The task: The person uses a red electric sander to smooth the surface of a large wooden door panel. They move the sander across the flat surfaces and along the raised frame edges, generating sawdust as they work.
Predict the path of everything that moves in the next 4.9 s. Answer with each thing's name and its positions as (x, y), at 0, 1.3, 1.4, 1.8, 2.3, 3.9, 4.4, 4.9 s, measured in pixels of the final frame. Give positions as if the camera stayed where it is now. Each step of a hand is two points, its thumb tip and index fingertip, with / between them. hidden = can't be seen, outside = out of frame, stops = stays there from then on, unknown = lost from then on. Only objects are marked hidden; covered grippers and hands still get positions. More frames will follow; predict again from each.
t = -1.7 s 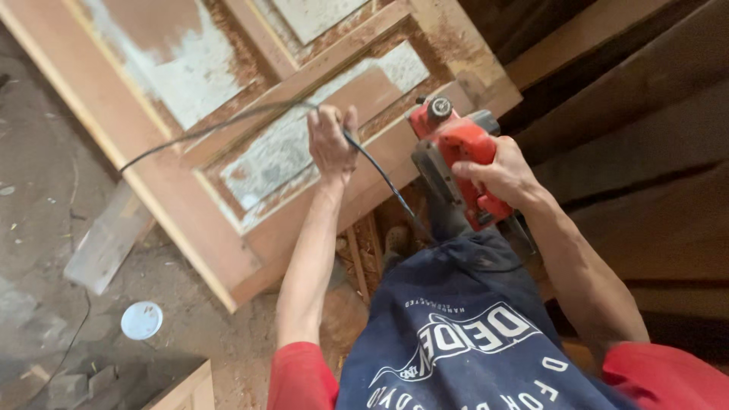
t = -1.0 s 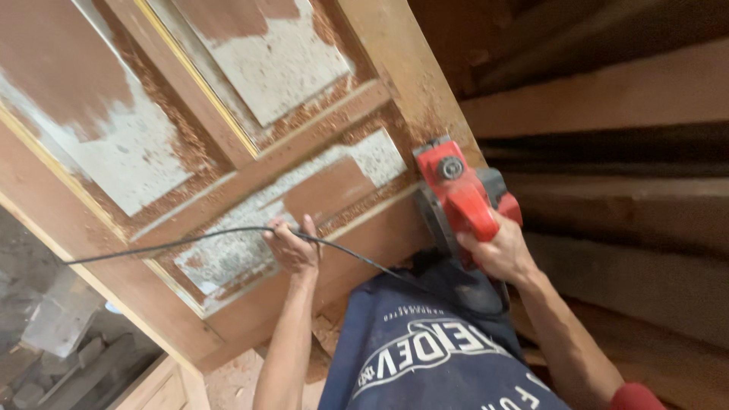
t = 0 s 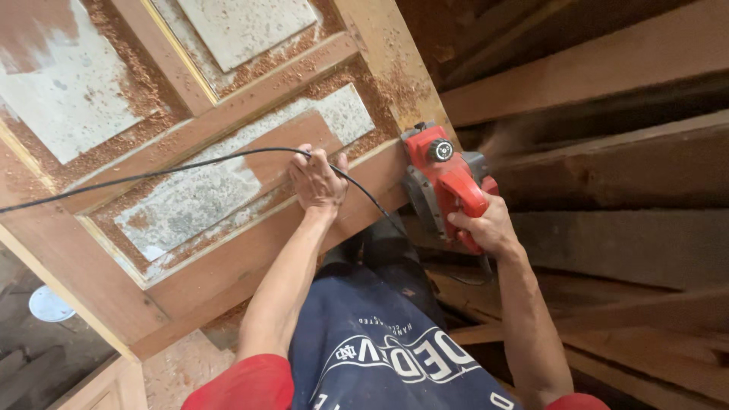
red electric planer: (448, 188) (371, 33) (371, 33) (376, 41) (376, 41) (408, 110) (462, 206) (437, 162)
black power cord: (256, 150) (256, 144) (239, 151) (202, 197) (202, 197) (274, 199) (299, 314) (267, 323)
large wooden panel door: (211, 137) (211, 137) (211, 137) (167, 60) (145, 26) (228, 165) stops
left hand: (344, 158)/(321, 154) (341, 160)/(320, 149) (336, 169)/(319, 148) (369, 239)/(368, 183) (364, 214)/(371, 187) (317, 181)/(302, 175) (314, 185)/(301, 179) (315, 187)/(302, 182)
right hand: (452, 217)/(456, 211) (382, 41)/(386, 9) (397, 52)/(423, 14) (461, 132)/(448, 134) (459, 133)/(459, 140) (424, 67)/(402, 77) (465, 225)/(470, 226) (438, 190)/(449, 189)

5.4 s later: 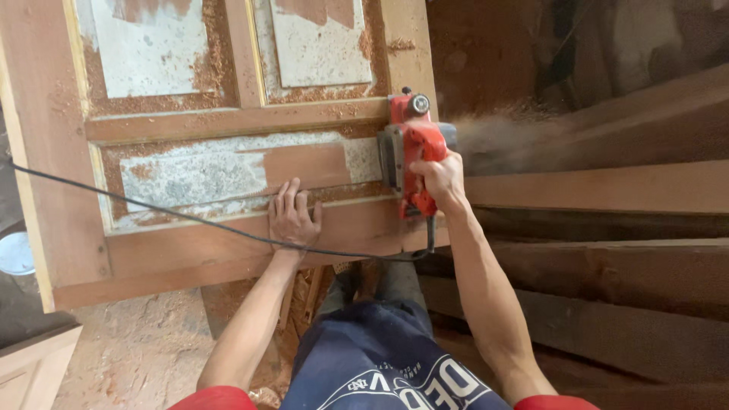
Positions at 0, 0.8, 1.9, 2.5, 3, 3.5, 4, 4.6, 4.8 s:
red electric planer: (416, 154) (404, 60) outside outside outside outside outside outside outside
black power cord: (222, 227) (232, 136) (249, 61) (250, 58) (246, 53) (235, 45) (247, 14) (236, 1) outside
left hand: (318, 203)/(304, 193) (346, 128)/(324, 97) (360, 92)/(335, 68) (365, 88)/(339, 63) (366, 86)/(338, 63) (365, 87)/(338, 65) (359, 79)/(338, 65) outside outside
right hand: (414, 164)/(417, 165) (404, 61)/(403, 63) outside outside outside outside outside outside outside

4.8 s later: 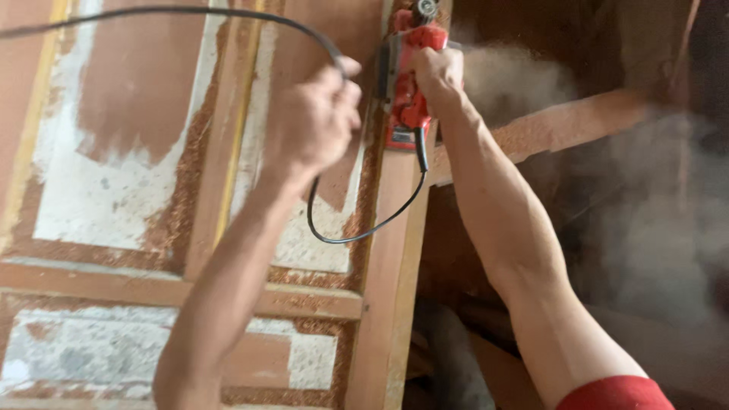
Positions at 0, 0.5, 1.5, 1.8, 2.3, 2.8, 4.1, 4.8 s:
red electric planer: (415, 74) (424, 55) (427, 2) outside outside outside outside outside
black power cord: (308, 32) (319, 101) (314, 107) (306, 103) (307, 98) (300, 101) outside outside
left hand: (336, 96)/(343, 82) (341, 122)/(331, 130) (343, 130)/(332, 139) (338, 128)/(328, 137) (342, 126)/(332, 133) (340, 124)/(331, 130) outside outside
right hand: (415, 61)/(409, 66) (421, 29)/(421, 38) outside outside outside outside outside outside

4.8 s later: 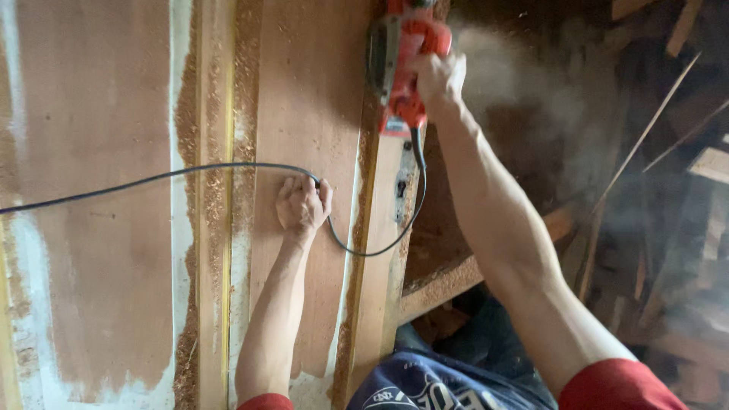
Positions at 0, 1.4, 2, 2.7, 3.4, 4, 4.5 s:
red electric planer: (410, 66) (415, 7) outside outside outside outside outside
black power cord: (279, 166) (271, 169) (273, 168) (295, 68) (282, 74) outside outside
left hand: (323, 179)/(312, 188) (320, 176)/(313, 185) (320, 167)/(313, 179) (343, 76)/(333, 85) (331, 74)/(323, 83) outside outside
right hand: (413, 59)/(414, 63) (423, 8)/(426, 9) outside outside outside outside outside

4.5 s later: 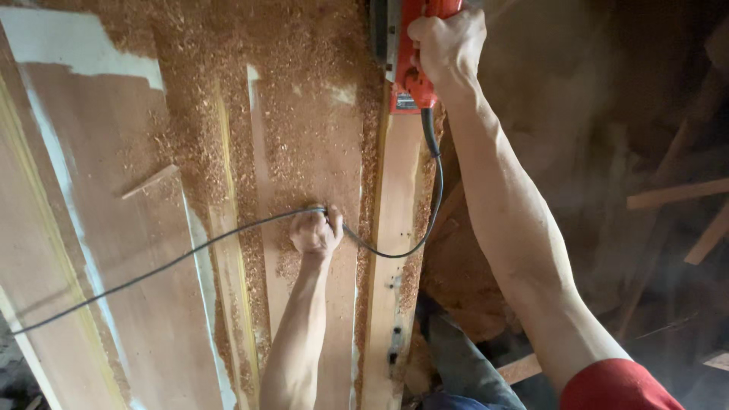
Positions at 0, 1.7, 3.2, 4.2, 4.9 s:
red electric planer: (415, 40) outside outside outside outside
black power cord: (285, 214) (225, 87) outside outside outside
left hand: (331, 205)/(324, 215) (338, 205)/(327, 217) outside outside outside
right hand: (420, 24)/(423, 28) outside outside outside outside

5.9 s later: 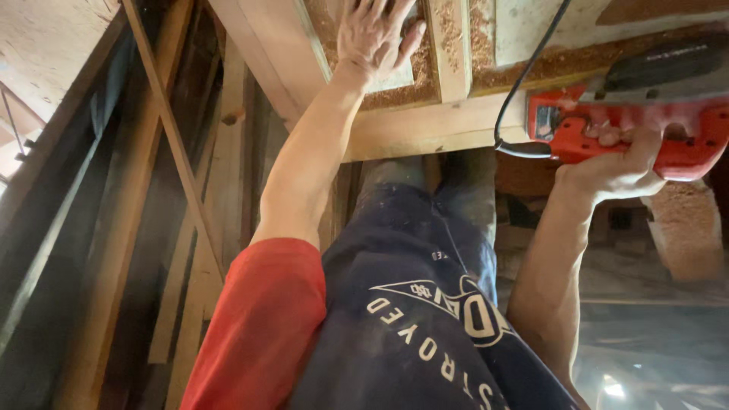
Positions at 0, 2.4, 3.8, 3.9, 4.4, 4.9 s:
red electric planer: (638, 120) (498, 178) (486, 211) (456, 226) (311, 261) (278, 208)
black power cord: (524, 74) (434, 103) outside outside (192, 50) outside
left hand: (419, 24)/outside (327, 57)/(314, 24) (334, 82)/(330, 50) (334, 85)/(328, 54) outside (327, 5)/outside
right hand: (639, 130)/(627, 145) (511, 171)/(510, 177) (480, 209)/(500, 204) (455, 222)/(466, 219) (306, 254)/(318, 254) (247, 206)/(259, 208)

